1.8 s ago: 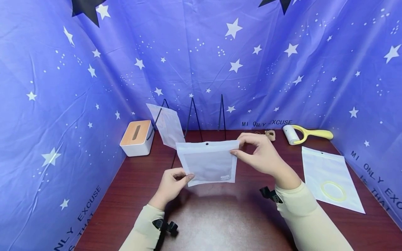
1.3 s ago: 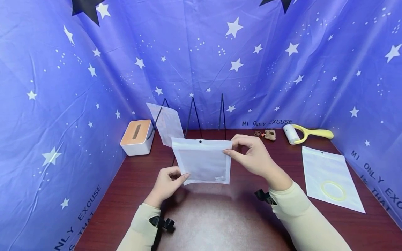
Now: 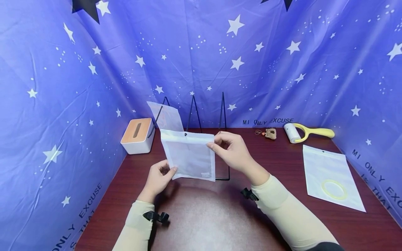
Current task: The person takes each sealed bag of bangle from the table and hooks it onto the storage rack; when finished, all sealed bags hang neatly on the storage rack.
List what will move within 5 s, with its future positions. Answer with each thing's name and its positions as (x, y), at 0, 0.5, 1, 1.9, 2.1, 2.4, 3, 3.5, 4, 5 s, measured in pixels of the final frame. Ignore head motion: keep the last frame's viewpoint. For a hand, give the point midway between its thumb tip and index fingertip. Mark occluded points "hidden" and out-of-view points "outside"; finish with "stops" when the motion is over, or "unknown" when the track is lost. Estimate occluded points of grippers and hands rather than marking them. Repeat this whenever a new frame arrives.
white sealed bag with pale contents: (190, 156) (190, 154) (189, 148) (191, 137) (192, 135) (192, 132) stops
left hand: (178, 170) (178, 167) (176, 162) (176, 149) (176, 148) stops
right hand: (213, 147) (213, 144) (214, 137) (213, 125) (213, 123) (213, 120) (214, 116) (214, 116) (213, 116) (219, 120)

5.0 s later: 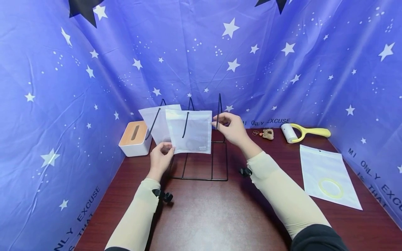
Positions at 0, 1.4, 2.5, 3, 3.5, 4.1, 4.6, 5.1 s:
left hand: (175, 147) (170, 162) (173, 174) stops
right hand: (216, 122) (248, 134) (284, 122) (296, 125) (318, 132) (325, 140) (327, 146) (323, 150)

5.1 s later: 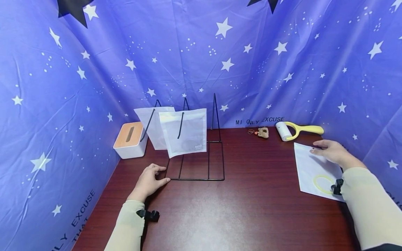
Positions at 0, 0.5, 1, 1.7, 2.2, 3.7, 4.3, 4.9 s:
sealed bag with yellow bangle: (321, 172) (319, 173) (316, 173) (315, 173) (313, 173) (300, 169) (289, 166) hidden
right hand: (317, 147) (313, 151) (317, 152) (317, 152) (315, 151) (308, 143) (306, 137) (300, 136)

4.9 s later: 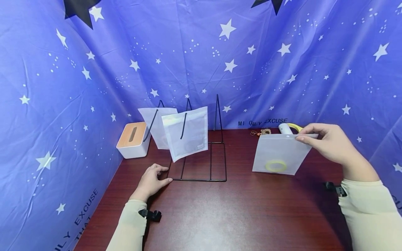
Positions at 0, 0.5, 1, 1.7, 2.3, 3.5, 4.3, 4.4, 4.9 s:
sealed bag with yellow bangle: (281, 154) (277, 154) (270, 157) (258, 158) (241, 157) (231, 155) (223, 156) stops
left hand: (172, 176) (172, 176) (172, 176) (172, 176) (172, 176) (183, 171) (207, 176) (207, 176) (203, 173)
right hand: (303, 138) (300, 134) (294, 136) (278, 135) (257, 134) (246, 132) (239, 133) stops

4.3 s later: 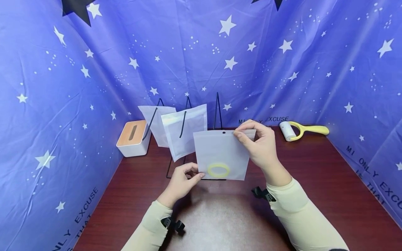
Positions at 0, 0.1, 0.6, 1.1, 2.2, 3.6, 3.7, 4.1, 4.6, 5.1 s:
sealed bag with yellow bangle: (222, 155) (222, 155) (220, 156) (216, 155) (213, 151) (214, 136) (214, 136) (215, 132) (216, 129) (216, 128)
left hand: (206, 175) (206, 175) (203, 172) (199, 170) (199, 168) (198, 151) (198, 150) (199, 147) (200, 144) (200, 143)
right hand: (239, 132) (238, 133) (236, 132) (234, 137) (229, 131) (228, 116) (228, 115) (228, 111) (229, 108) (229, 107)

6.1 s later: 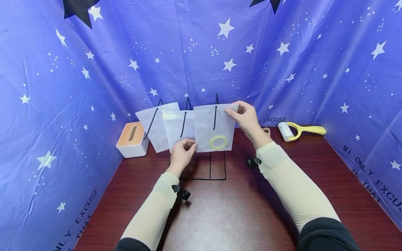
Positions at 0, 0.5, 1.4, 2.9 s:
left hand: (199, 144) (196, 146) (185, 157) (152, 166)
right hand: (230, 109) (236, 115) (256, 138) (296, 156)

